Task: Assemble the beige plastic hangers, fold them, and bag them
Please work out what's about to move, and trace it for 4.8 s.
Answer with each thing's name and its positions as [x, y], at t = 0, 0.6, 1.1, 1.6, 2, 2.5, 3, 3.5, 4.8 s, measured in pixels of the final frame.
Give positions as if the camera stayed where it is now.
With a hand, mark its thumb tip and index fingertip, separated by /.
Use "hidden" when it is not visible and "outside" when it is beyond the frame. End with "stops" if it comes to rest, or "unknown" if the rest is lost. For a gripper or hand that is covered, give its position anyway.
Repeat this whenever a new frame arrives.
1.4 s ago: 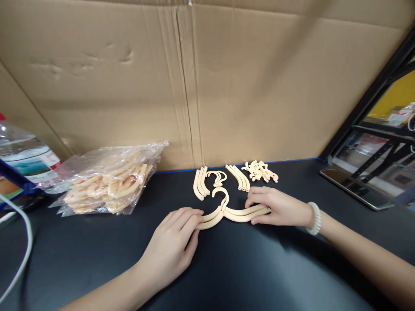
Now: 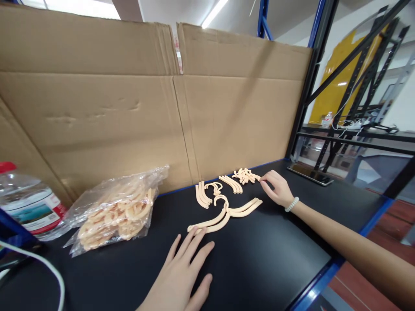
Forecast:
beige curved hanger arm: [199, 198] [199, 198] [199, 198] [199, 198] [200, 198] [196, 202] [201, 200] [221, 229] [218, 236]
beige hanger hook: [213, 186] [213, 186] [213, 186] [213, 186] [218, 173] [229, 192] [236, 207] [233, 203] [244, 200]
left hand: [204, 271]/[217, 244] [212, 247]/[220, 217] [210, 237]/[209, 217] [205, 198]/[200, 193] [200, 198]/[194, 193] [204, 192]/[199, 188] [206, 197]/[207, 198] [233, 225]/[227, 228] [231, 231]/[228, 233]
right hand: [263, 181]/[261, 184] [262, 184]/[261, 191] [257, 184]/[256, 191] [224, 191]/[221, 185] [221, 181]/[220, 175] [239, 196]/[227, 195] [244, 211]/[234, 202] [245, 209]/[241, 216] [244, 217]/[242, 221]

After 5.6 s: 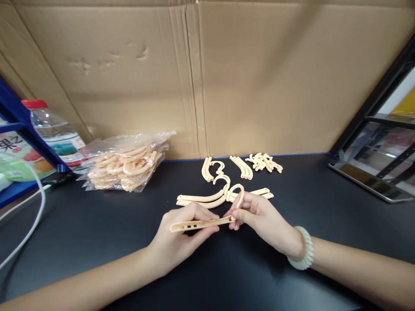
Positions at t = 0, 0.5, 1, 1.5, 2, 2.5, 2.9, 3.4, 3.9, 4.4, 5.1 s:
beige curved hanger arm: [200, 225] [201, 214] [205, 216] [202, 204] [198, 201] [197, 202] [193, 203] [187, 206] [186, 208] [185, 211] [188, 214]
beige hanger hook: [241, 194] [242, 195] [239, 200] [238, 195] [219, 194] [228, 192] [233, 192] [227, 192] [228, 194] [228, 196] [220, 213]
beige curved hanger arm: [240, 167] [240, 167] [240, 167] [240, 167] [240, 167] [239, 164] [245, 159] [229, 173] [216, 176] [238, 188] [240, 197]
left hand: [215, 226]/[211, 229] [217, 219]/[216, 223] [219, 224]/[217, 227] [222, 219]/[212, 208] [223, 216]/[216, 219] [224, 218]/[220, 218] [220, 216]/[220, 211] [220, 219]/[220, 214] [222, 224]/[219, 217] [223, 225]/[222, 220] [227, 232]/[228, 229]
right hand: [227, 211]/[233, 212] [227, 212]/[235, 214] [225, 217]/[234, 219] [228, 208]/[225, 215] [246, 175]/[239, 173] [244, 175]/[238, 178] [259, 155]/[255, 154] [246, 181]/[239, 182] [234, 204]/[228, 199] [230, 215]/[226, 207] [224, 224]/[222, 226]

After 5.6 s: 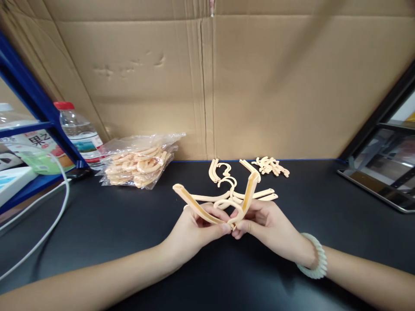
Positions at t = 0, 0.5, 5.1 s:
beige curved hanger arm: [198, 209] [197, 204] [225, 205]
beige hanger hook: [232, 204] [228, 189] [231, 179]
beige curved hanger arm: [248, 197] [252, 195] [260, 204]
left hand: [235, 227]/[234, 228] [230, 216]/[225, 214] [221, 220]/[228, 218]
right hand: [231, 226]/[231, 222] [239, 209]/[240, 204] unknown

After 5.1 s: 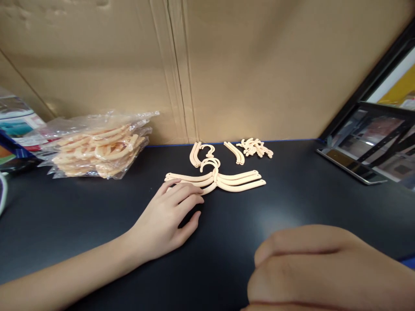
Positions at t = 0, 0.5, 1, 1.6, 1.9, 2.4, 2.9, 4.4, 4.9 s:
beige curved hanger arm: [192, 155] [192, 155] [192, 155] [189, 158] [184, 149] [181, 158] [186, 197] [192, 210] [193, 208]
beige hanger hook: [209, 149] [209, 149] [209, 149] [205, 148] [210, 139] [231, 158] [248, 166] [234, 175] [235, 182]
left hand: [198, 209]/[205, 206] [196, 210]/[204, 208] [188, 195]/[200, 190] [193, 153]/[192, 147] [189, 152]/[188, 146] [188, 159]/[189, 153] [201, 197]/[201, 199] [204, 209]/[206, 210] [208, 210]/[211, 214]

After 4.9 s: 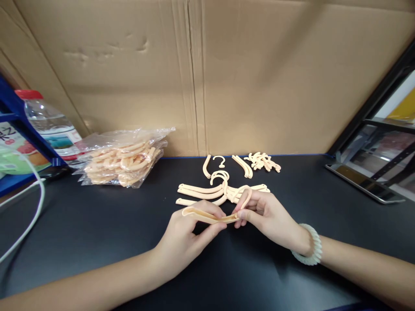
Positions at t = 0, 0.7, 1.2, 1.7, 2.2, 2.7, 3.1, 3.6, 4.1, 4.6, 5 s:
beige curved hanger arm: [209, 217] [207, 205] [202, 202] [201, 200] [200, 201] [198, 200] [195, 201] [192, 204] [191, 205] stops
beige hanger hook: [247, 194] [240, 196] [228, 192] [227, 190] [227, 190] [218, 193] [227, 191] [225, 197] [218, 208] stops
beige curved hanger arm: [243, 165] [243, 165] [243, 165] [240, 162] [245, 160] [231, 162] [237, 170] [250, 182] [244, 188] [244, 190] [243, 192]
left hand: [222, 220]/[225, 224] [220, 210]/[218, 210] [230, 214]/[218, 212] [230, 213]/[218, 212] [229, 213]/[218, 211] [228, 218]/[216, 212] [227, 216]/[220, 216] [227, 220]/[224, 219] [229, 224]/[226, 225] stops
right hand: [231, 212]/[238, 214] [234, 206]/[235, 213] [247, 181]/[242, 181] [246, 175]/[241, 177] [256, 159]/[249, 161] [253, 177]/[248, 166] [240, 197]/[235, 193] [235, 207]/[229, 202] [230, 214]/[228, 218] [229, 218]/[230, 221] [228, 219]/[228, 220]

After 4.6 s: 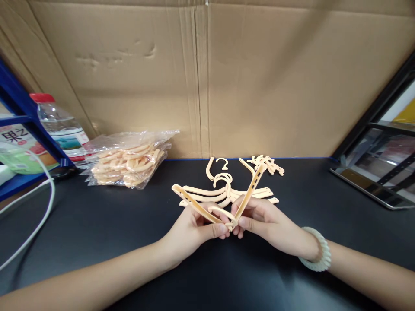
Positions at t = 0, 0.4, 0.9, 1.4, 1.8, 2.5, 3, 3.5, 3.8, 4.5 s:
beige curved hanger arm: [221, 203] [221, 203] [221, 203] [221, 203] [221, 203] [221, 203] [221, 203] [210, 194] [210, 193] [207, 193]
beige curved hanger arm: [255, 203] [255, 203] [255, 203] [255, 203] [255, 203] [255, 203] [255, 203] [248, 193] stops
beige curved hanger arm: [198, 207] [196, 208] [195, 207] [193, 204] [196, 200] [207, 212] [209, 211] [209, 200] [209, 198] [206, 198]
beige hanger hook: [223, 211] [223, 211] [221, 211] [225, 202] [229, 188] [228, 189] [227, 185] [227, 177] stops
beige curved hanger arm: [250, 193] [248, 194] [249, 198] [253, 204] [253, 201] [252, 214] [251, 209] [250, 199] stops
left hand: [235, 230]/[231, 228] [235, 228]/[230, 229] [231, 229]/[226, 228] [230, 222]/[221, 220] [227, 214]/[214, 215] [197, 213]/[193, 209] [200, 210]/[198, 212] [198, 199]/[200, 202] [197, 197]/[201, 198] [184, 184]/[196, 186]
right hand: [234, 221]/[234, 223] [233, 221]/[233, 222] [230, 226]/[228, 226] [229, 227]/[227, 226] [240, 214]/[244, 213] [270, 213]/[272, 212] [264, 208]/[267, 208] [260, 196]/[267, 199] [260, 194]/[266, 196] [261, 192]/[262, 187]

